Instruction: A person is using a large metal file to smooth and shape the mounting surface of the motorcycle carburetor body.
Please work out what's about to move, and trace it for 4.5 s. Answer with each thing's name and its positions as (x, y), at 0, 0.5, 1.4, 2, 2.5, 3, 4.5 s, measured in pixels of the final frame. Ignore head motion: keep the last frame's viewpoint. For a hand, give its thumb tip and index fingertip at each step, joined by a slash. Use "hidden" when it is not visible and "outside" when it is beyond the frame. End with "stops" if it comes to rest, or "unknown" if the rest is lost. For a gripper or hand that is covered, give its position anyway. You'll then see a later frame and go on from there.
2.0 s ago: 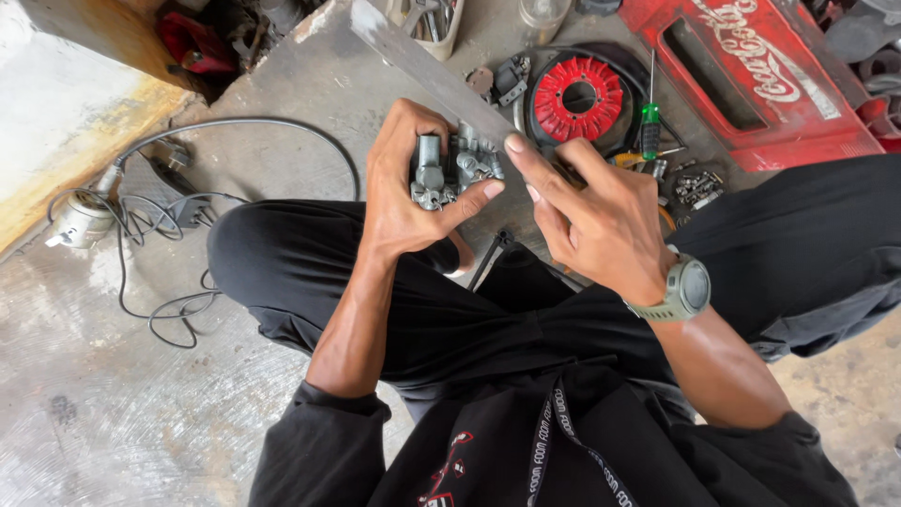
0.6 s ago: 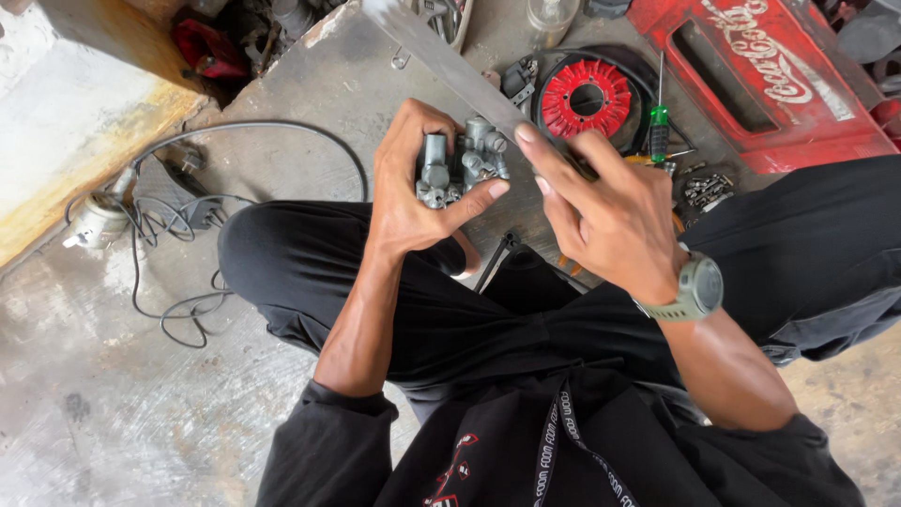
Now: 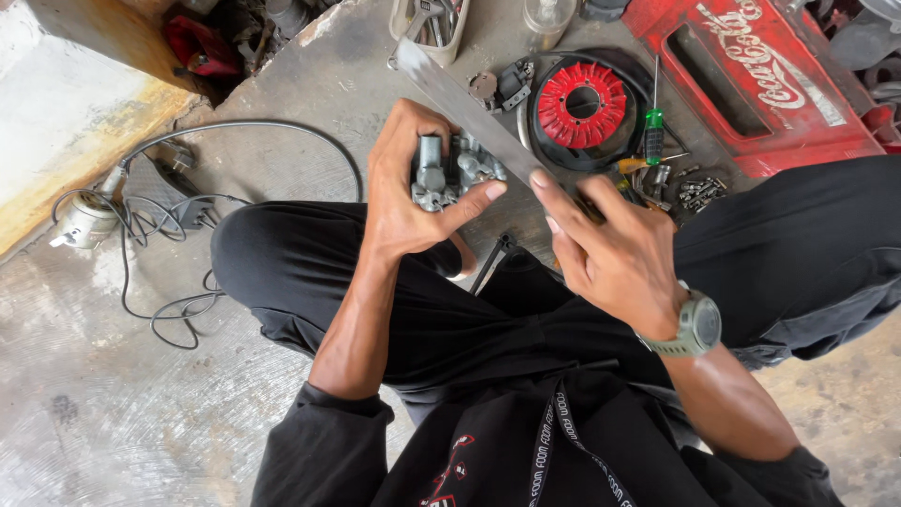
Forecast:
large flat file with yellow-black handle: (504, 145) (473, 105) (518, 151) (503, 142) (474, 106) (499, 118) (477, 110)
right hand: (566, 222)/(538, 183) (545, 188)/(512, 146) (566, 225)/(544, 185) (559, 218)/(534, 179) (552, 188)/(515, 146) (568, 201)/(537, 160) (546, 193)/(515, 149)

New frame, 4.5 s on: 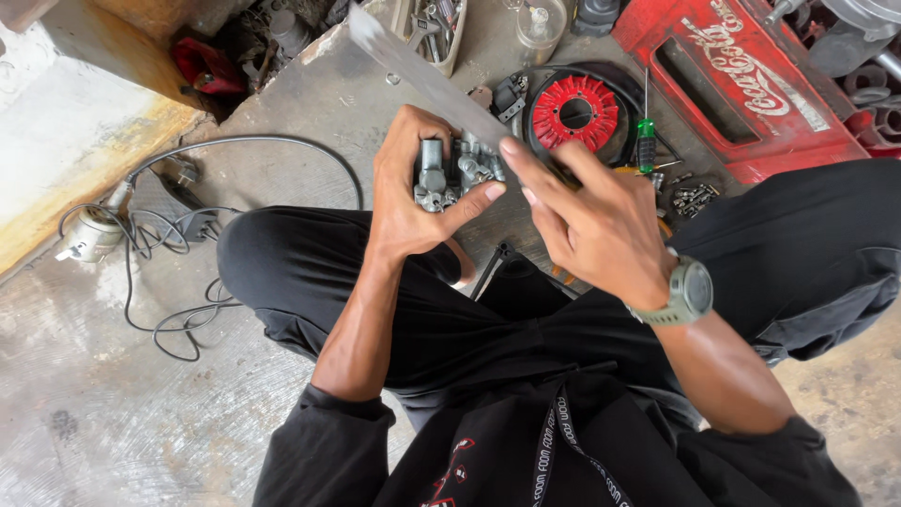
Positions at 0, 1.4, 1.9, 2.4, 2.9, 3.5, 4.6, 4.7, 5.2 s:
grey metal carburetor body: (455, 169) (455, 168) (445, 167) (453, 171) (460, 176) (454, 176) (471, 167) (467, 169) (480, 173)
large flat file with yellow-black handle: (472, 115) (501, 130) (510, 154) (498, 146) (535, 61) (524, 59) (580, 69) (575, 80) (547, 114)
left hand: (504, 190)/(449, 172) (504, 193)/(451, 168) (496, 189)/(444, 164) (504, 195)/(455, 165) (503, 209)/(453, 175) (503, 205)/(446, 177) (519, 195)/(458, 172) (515, 196)/(454, 170) (507, 203)/(466, 173)
right hand: (539, 194)/(508, 152) (558, 205)/(535, 165) (563, 223)/(539, 184) (555, 215)/(527, 177) (499, 173)/(497, 119) (495, 171)/(481, 137) (567, 152)/(593, 72) (582, 156)/(634, 68) (581, 213)/(582, 157)

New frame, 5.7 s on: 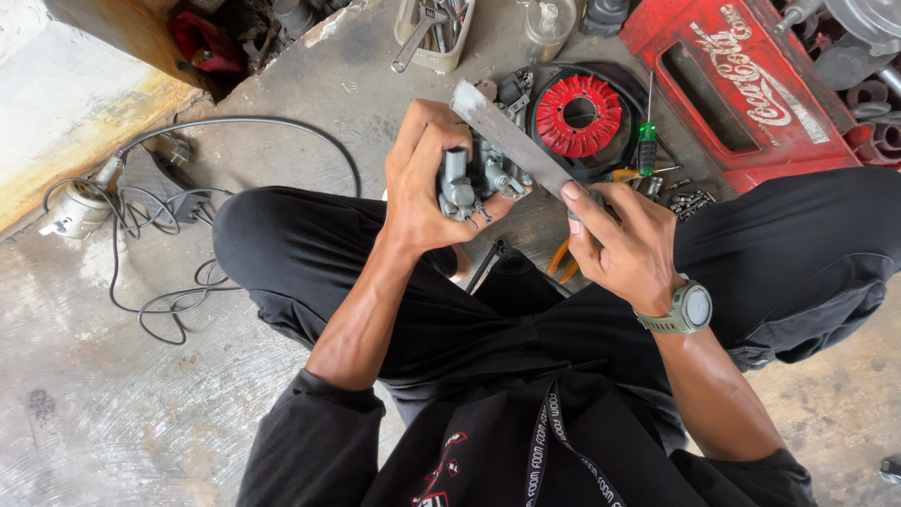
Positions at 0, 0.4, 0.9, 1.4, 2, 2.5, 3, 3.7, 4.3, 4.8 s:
large flat file with yellow-black handle: (542, 166) (539, 155) (525, 156) (509, 132) (517, 131) (529, 152) (506, 137) (531, 147) (504, 121) (502, 109)
right hand: (583, 225)/(561, 188) (596, 220)/(562, 181) (587, 224)/(555, 186) (576, 206)/(536, 163) (580, 204)/(555, 168) (588, 222)/(562, 185) (572, 209)/(542, 175) (589, 219)/(565, 181) (567, 196)/(541, 157) (567, 186)/(542, 146)

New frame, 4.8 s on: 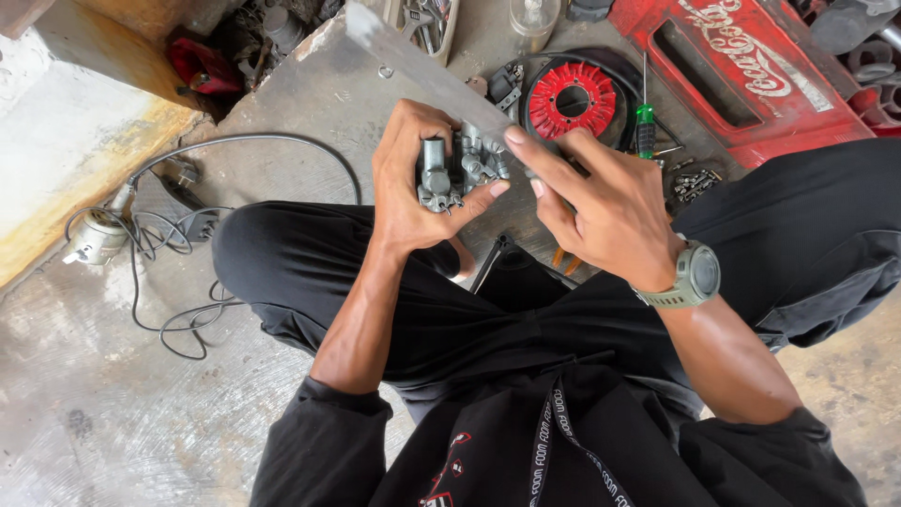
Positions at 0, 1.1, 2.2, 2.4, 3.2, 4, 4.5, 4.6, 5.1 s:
grey metal carburetor body: (459, 165) (448, 163) (465, 168) (465, 176) (459, 186) (381, 130) (399, 77) (388, 65) (304, 71)
large flat file with yellow-black handle: (473, 108) (507, 140) (493, 44) (578, 59) (538, 63) (480, 92) (490, 175) (488, 172) hidden
left hand: (509, 191)/(452, 166) (498, 183)/(441, 166) (510, 203)/(452, 168) (501, 213)/(453, 178) (507, 219)/(445, 190) (434, 144)/(370, 132) (446, 86)/(386, 84) (429, 73)/(375, 71) (328, 72)/(293, 89)
right hand: (547, 179)/(515, 142) (571, 210)/(539, 173) (549, 148)/(529, 94) (541, 178)/(532, 143) (528, 179)/(493, 172) (504, 146)/(492, 111) (500, 187)/(496, 166) (503, 186)/(498, 165) (443, 96)/(434, 75)

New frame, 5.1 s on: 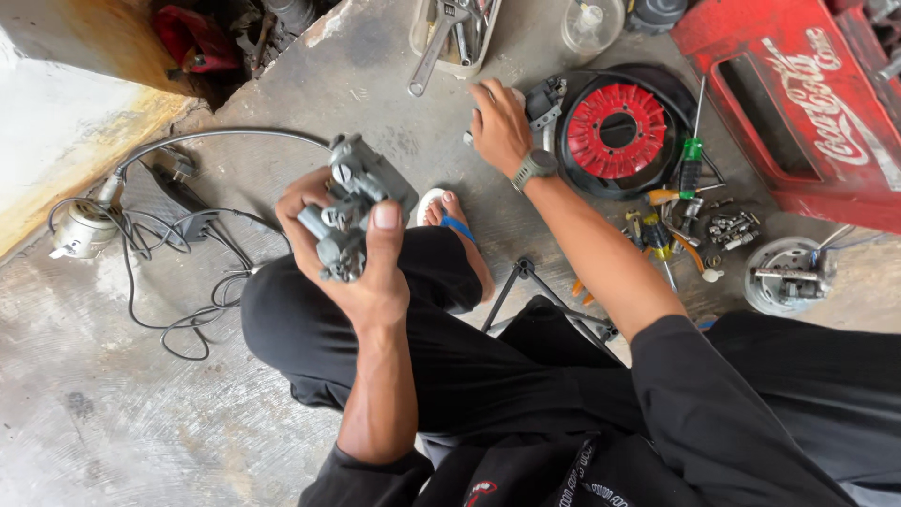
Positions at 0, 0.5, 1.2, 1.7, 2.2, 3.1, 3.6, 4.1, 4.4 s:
grey metal carburetor body: (353, 207) (339, 180) (313, 174) (326, 175) (349, 184) (486, 313) (490, 332) stops
small silver wrench: hidden hidden hidden hidden (503, 44) (629, 277) (626, 306) (612, 298) (607, 306)
left hand: (386, 220)/(338, 218) (378, 190)/(326, 189) (352, 180)/(308, 184) (365, 184)/(316, 186) (392, 190)/(342, 196) (542, 354)/(472, 310) (546, 372)/(480, 328) stops
right hand: (476, 117)/(469, 93) (465, 114)/(454, 90) (499, 82)/(480, 68) (490, 48)/(478, 48) (533, 34)/(533, 28) (610, 297)/(611, 278) (589, 320)/(573, 303) (575, 304)/(588, 296) (572, 308)/(591, 306)

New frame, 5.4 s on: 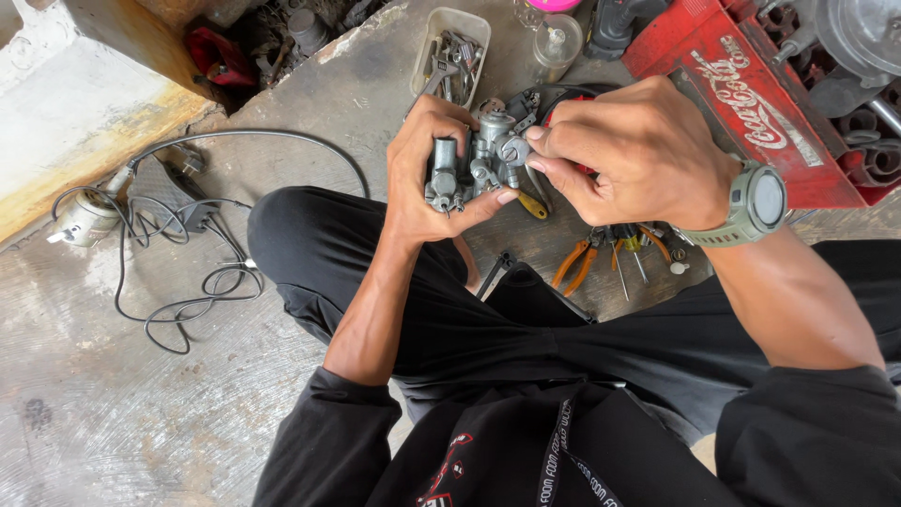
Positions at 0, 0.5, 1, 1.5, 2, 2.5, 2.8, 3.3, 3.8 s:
grey metal carburetor body: (469, 161) (471, 161) (472, 157) (475, 157) (484, 148) (506, 132) (532, 165) (571, 75) (573, 29)
small silver wrench: (560, 155) (564, 152) (563, 154) (562, 157) (614, 111) (589, 142) (577, 162) (633, 74) (614, 44)
left hand: (517, 197)/(463, 165) (519, 201)/(465, 165) (517, 192)/(462, 162) (522, 191)/(463, 161) (531, 195)/(468, 150) (535, 166)/(488, 96) (547, 232)/(522, 135) (565, 132)/(570, 40) (580, 69)/outside
right hand: (536, 156)/(552, 155) (538, 149)/(580, 162) (537, 150)/(564, 160) (538, 155)/(557, 160) (612, 119)/(606, 105) (551, 130)/(575, 147) (531, 154)/(550, 173) (585, 61)/(612, 71) (596, 41)/(606, 14)

